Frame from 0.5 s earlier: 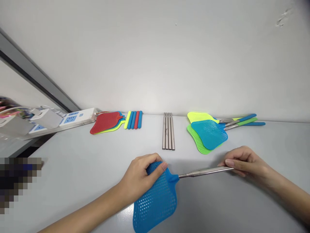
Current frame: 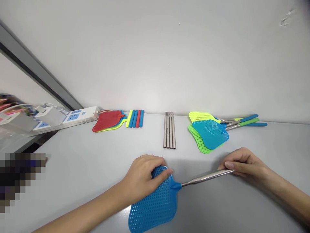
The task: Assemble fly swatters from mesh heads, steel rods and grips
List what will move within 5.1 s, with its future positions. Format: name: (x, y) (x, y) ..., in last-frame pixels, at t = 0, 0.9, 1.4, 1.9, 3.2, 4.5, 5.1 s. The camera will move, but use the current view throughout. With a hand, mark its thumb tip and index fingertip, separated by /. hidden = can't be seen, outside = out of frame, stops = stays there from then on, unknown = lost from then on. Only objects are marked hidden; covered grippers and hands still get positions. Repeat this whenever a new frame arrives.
blue mesh swatter head with steel rod: (167, 192) (160, 191) (159, 191) (158, 190) (158, 190) (162, 166) (163, 154)
left hand: (172, 170)/(164, 173) (168, 166)/(157, 175) (167, 165)/(156, 175) (166, 164)/(155, 174) (166, 165)/(155, 175) (141, 134)/(143, 133) (154, 152)/(160, 147)
right hand: (223, 163)/(219, 174) (217, 169)/(213, 181) (215, 169)/(210, 180) (215, 172)/(208, 179) (215, 173)/(206, 180) (222, 161)/(214, 164) (220, 160)/(209, 161)

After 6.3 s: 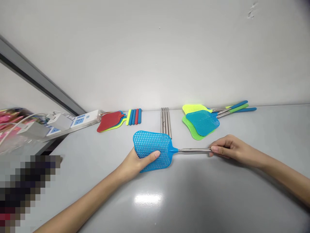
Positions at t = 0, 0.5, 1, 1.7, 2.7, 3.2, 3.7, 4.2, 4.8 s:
left hand: (161, 152)/(161, 144) (160, 149)/(163, 141) (157, 144)/(161, 137) (156, 144)/(161, 139) (157, 146)/(162, 141) (154, 139)/(160, 139) (150, 138)/(156, 135) (150, 141)/(157, 135) (154, 143)/(160, 139)
right hand: (210, 150)/(214, 160) (210, 146)/(210, 156) (208, 145)/(206, 156) (210, 151)/(218, 157) (209, 154)/(215, 165) (212, 158)/(216, 169) (214, 160)/(216, 169) (215, 151)/(204, 152) (213, 148)/(204, 148)

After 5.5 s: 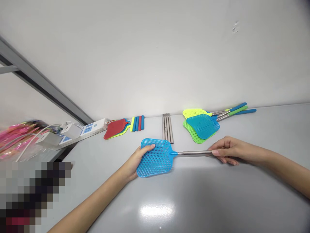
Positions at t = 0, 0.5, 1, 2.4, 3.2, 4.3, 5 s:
blue mesh swatter head with steel rod: (167, 155) (167, 155) (167, 156) (166, 157) (170, 169) (233, 133) (244, 143)
blue handle grip: (142, 122) (142, 122) (142, 122) (142, 122) (142, 122) (142, 122) (149, 125)
left hand: (156, 146)/(162, 145) (157, 145)/(162, 145) (157, 146)/(162, 145) (160, 151)/(162, 147) (164, 153)/(166, 156) (148, 141)/(147, 130) (150, 144)/(152, 135)
right hand: (213, 154)/(211, 160) (212, 153)/(209, 159) (211, 153)/(207, 156) (213, 158)/(220, 168) (220, 194)/(219, 204) (216, 140)/(212, 143) (211, 139)/(201, 142)

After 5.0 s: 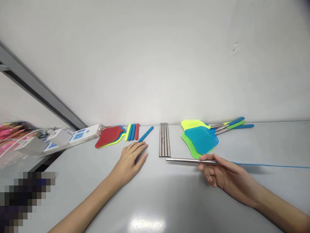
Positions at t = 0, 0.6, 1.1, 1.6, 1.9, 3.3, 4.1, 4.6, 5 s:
blue mesh swatter head with steel rod: (247, 164) (246, 164) (248, 165) (246, 165) (245, 164) (243, 164) stops
blue handle grip: (146, 135) (148, 136) (148, 143) (153, 151) (153, 153) (155, 153) (156, 158) (164, 163) (164, 167)
left hand: (146, 156)/(149, 146) (146, 156)/(149, 144) (138, 148)/(139, 144) (142, 150)/(145, 149) (142, 149)/(145, 151) (142, 150)/(145, 154) (144, 150)/(143, 166) (151, 161)/(151, 171) (156, 171)/(161, 169)
right hand: (212, 156)/(201, 159) (213, 155)/(202, 157) (213, 154)/(199, 153) (215, 155)/(200, 155) (216, 155)/(201, 155) (213, 156)/(199, 155) (213, 155)/(199, 156) (212, 159)/(198, 160) (210, 162)/(197, 162)

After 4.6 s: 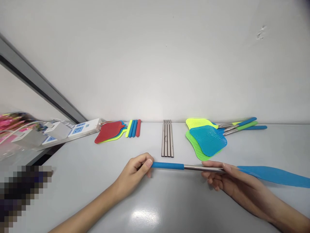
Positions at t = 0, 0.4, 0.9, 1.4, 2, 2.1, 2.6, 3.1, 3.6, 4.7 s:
blue mesh swatter head with steel rod: (257, 172) (257, 173) (256, 175) (257, 177) (244, 163) (244, 167) (235, 169) (229, 171) (229, 170) hidden
blue handle grip: (167, 166) (167, 170) (169, 174) (170, 182) (165, 174) (166, 175) (163, 178) (162, 178) (162, 177) (170, 194)
left hand: (153, 162)/(152, 172) (158, 173)/(163, 171) (160, 179)/(167, 176) (168, 188)/(171, 188) (162, 177)/(165, 180) (162, 178)/(165, 181) (164, 181)/(164, 184) (164, 179)/(166, 186) (165, 179)/(164, 186) (171, 198)/(172, 197)
right hand: (221, 164)/(204, 164) (219, 167)/(203, 166) (216, 169)/(201, 166) (215, 177)/(206, 173) (254, 125)/(225, 141) (263, 122)/(227, 140) (236, 154)/(231, 154) (229, 157)/(225, 156) (229, 156)/(219, 151) unknown

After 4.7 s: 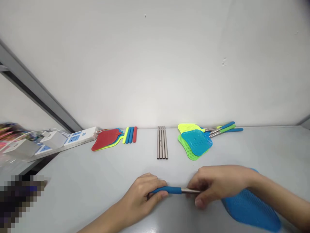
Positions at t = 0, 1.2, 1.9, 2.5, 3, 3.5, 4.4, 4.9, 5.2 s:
blue mesh swatter head with steel rod: hidden (233, 183) (247, 211) (228, 171) (228, 179) (230, 180) (230, 175) (230, 179) (231, 192)
blue handle grip: (166, 190) (171, 205) (171, 199) (167, 189) (168, 200) (170, 200) (171, 194) (175, 206) (177, 213)
left hand: (166, 192)/(168, 192) (176, 203)/(169, 221) (174, 202)/(169, 209) (163, 192)/(159, 200) (167, 202)/(162, 213) (170, 200)/(163, 213) (164, 198)/(158, 208) unknown

